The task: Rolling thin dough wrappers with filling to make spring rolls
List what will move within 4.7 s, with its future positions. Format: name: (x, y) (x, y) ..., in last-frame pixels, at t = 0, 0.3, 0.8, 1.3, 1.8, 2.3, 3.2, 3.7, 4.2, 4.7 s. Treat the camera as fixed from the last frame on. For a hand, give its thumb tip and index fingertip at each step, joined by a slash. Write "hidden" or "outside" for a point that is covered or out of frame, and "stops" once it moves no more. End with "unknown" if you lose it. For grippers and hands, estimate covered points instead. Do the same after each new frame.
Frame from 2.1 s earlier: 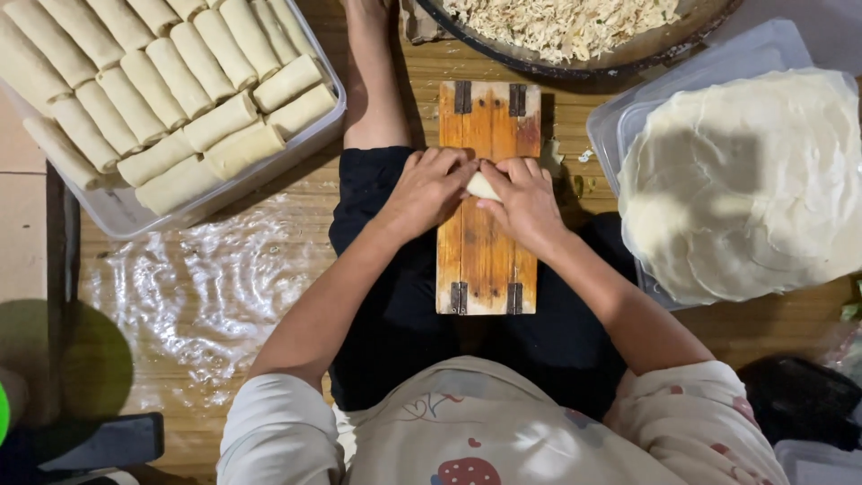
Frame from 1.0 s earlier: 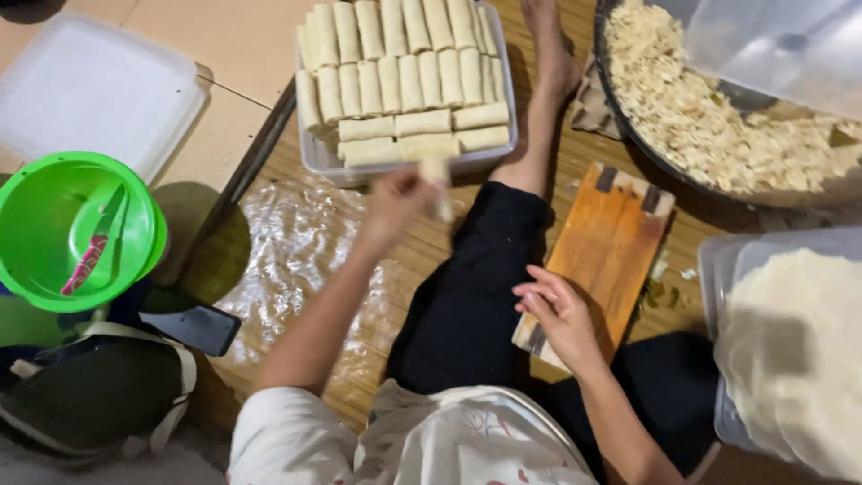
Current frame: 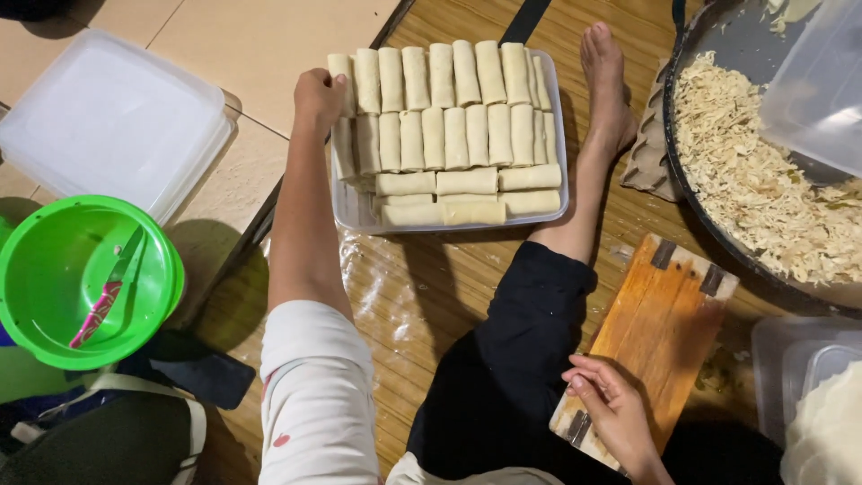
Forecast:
left hand: (338, 81)/(337, 89) (338, 82)/(338, 94) (351, 156)/(355, 148) (617, 406)/(643, 391) (623, 400)/(646, 386) (619, 392)/(637, 379) (695, 426)/(724, 421) outside outside outside
right hand: (577, 383)/(572, 363) (574, 384)/(569, 365) (671, 466)/(666, 447) outside outside outside outside outside outside (699, 481)/(631, 455)

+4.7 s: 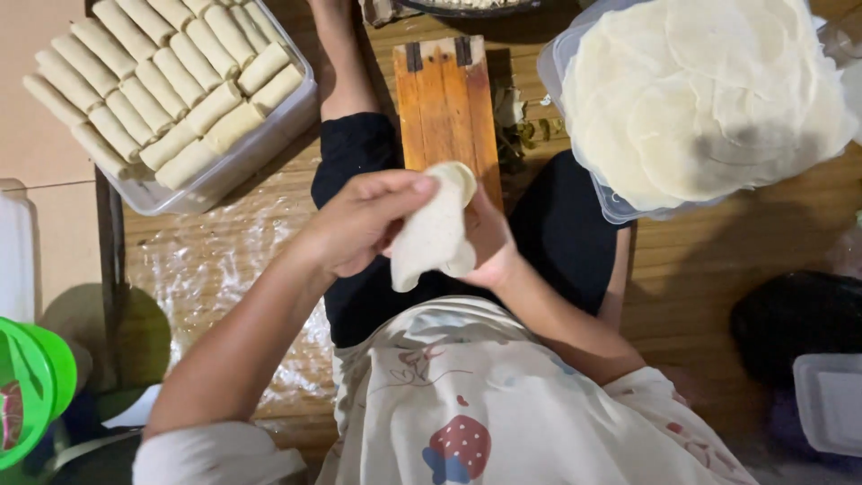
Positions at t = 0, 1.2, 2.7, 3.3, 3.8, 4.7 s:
thin dough wrapper: (434, 226) (444, 205) (437, 122) (433, 131) (424, 125) (424, 125)
left hand: (424, 189)/(438, 194) (427, 198)/(429, 189) (414, 166)/(417, 138) (422, 207)/(407, 155) (396, 181)/(367, 131) (393, 178)/(372, 137)
right hand: (486, 171)/(433, 193) (464, 238)/(467, 215) (475, 151)/(459, 134) (463, 185)/(454, 140) outside outside

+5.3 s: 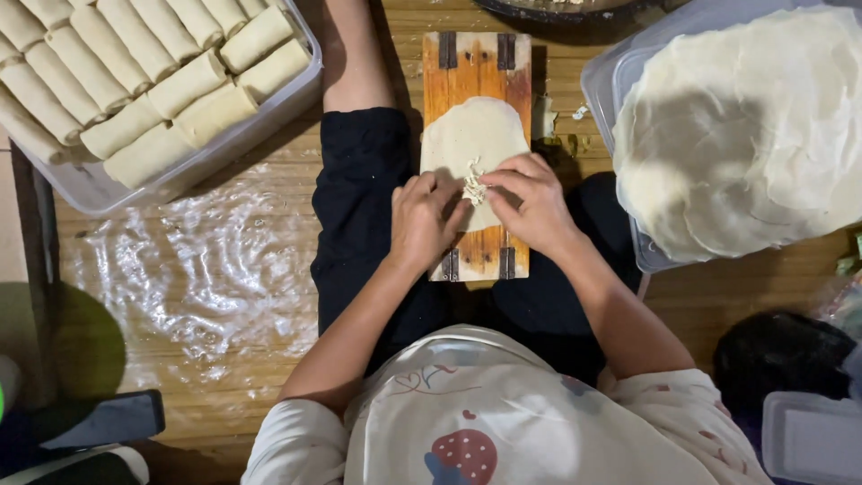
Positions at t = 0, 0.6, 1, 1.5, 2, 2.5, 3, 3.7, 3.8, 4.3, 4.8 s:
pinch of shredded filling: hidden hidden hidden hidden hidden hidden hidden outside outside (507, 58) (498, 192)
left hand: (471, 202)/(464, 190) (462, 200)/(457, 197) (456, 200)/(450, 198) (470, 199)/(468, 194) (462, 204)/(451, 175) (460, 198)/(464, 170) (436, 171)/(436, 147) (436, 169)/(435, 152) (436, 169)/(437, 152) (433, 172)/(437, 158) (491, 202)/(489, 196)
right hand: (491, 192)/(480, 182) (492, 193)/(491, 178) (487, 191)/(484, 190) (479, 196)/(483, 199) (488, 208)/(495, 171) (501, 145)/(492, 114) outside outside outside (517, 63)/(506, 38) (503, 207)/(499, 182)

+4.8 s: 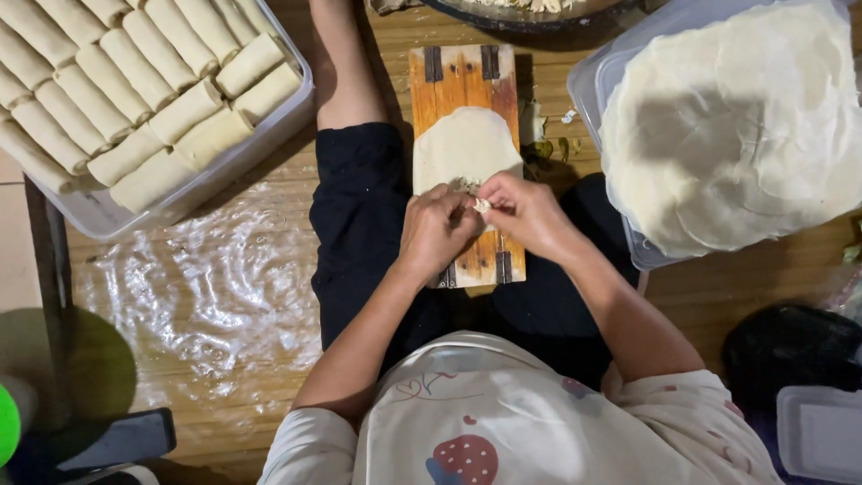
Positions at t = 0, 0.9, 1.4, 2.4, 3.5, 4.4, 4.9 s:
left hand: (473, 215)/(471, 210) (459, 199)/(458, 194) (463, 219)/(465, 187) (460, 234)/(463, 235) (450, 193)/(447, 197) (489, 233)/(486, 189) (494, 226)/(494, 193)
right hand: (487, 219)/(481, 195) (487, 198)/(484, 195) (498, 203)/(494, 179) (506, 208)/(500, 203) (494, 194)/(491, 186) (492, 194)/(491, 184) (502, 244)/(511, 212)

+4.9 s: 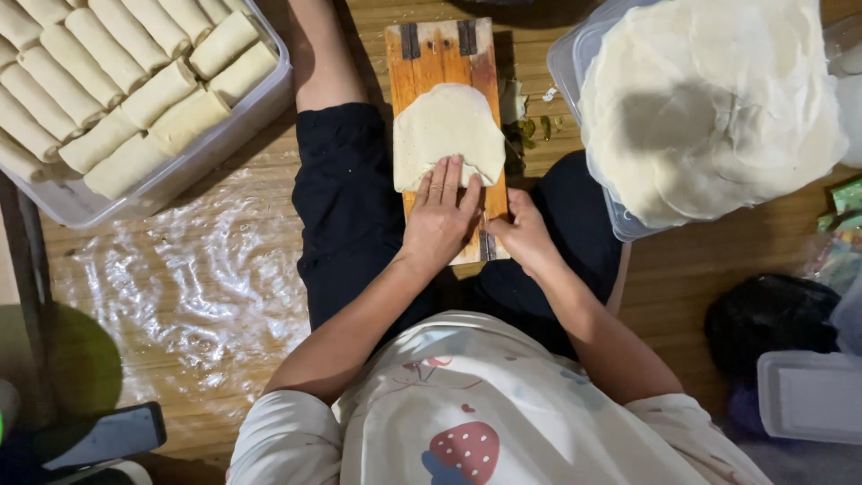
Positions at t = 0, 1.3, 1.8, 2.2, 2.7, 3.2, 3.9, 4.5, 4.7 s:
thin dough wrapper: (447, 137) (429, 146) (421, 140) (421, 145) (428, 146) (432, 146) (431, 136) stops
left hand: (479, 207)/(477, 174) (463, 208)/(446, 166) (403, 191)/(395, 190) (410, 187)/(406, 185) (423, 191)/(425, 182) (442, 193)/(428, 173) (441, 189)/(433, 169) stops
right hand: (487, 226)/(496, 194) (497, 217)/(506, 179) (405, 190)/(408, 187) (404, 152)/(407, 141) (420, 146)/(420, 121) (443, 137)/(448, 122) (435, 136)/(436, 130) (419, 125)/(419, 118) (421, 123)/(421, 115)

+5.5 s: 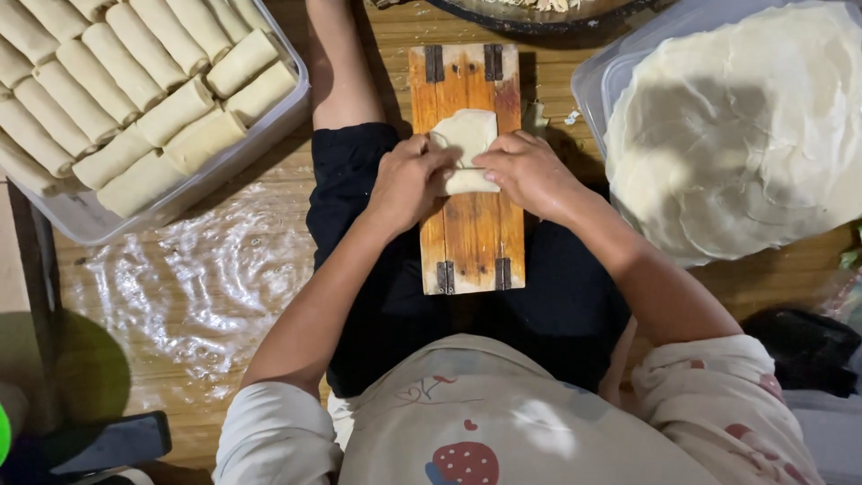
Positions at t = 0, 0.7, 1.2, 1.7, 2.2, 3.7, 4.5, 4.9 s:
thin dough wrapper: (466, 159) (466, 144) (462, 129) (460, 112) (450, 154) outside hidden hidden
left hand: (450, 175)/(452, 171) (450, 150)/(452, 126) (443, 123)/(439, 111) (447, 131)/(443, 102) (451, 179)/(431, 113) outside outside (463, 152)/(475, 118)
right hand: (489, 176)/(483, 167) (487, 151)/(484, 138) (486, 124)/(478, 118) (474, 128)/(473, 112) (450, 189)/(461, 119) (426, 178)/(418, 159) (547, 202)/(542, 194) (796, 87)/(793, 88)

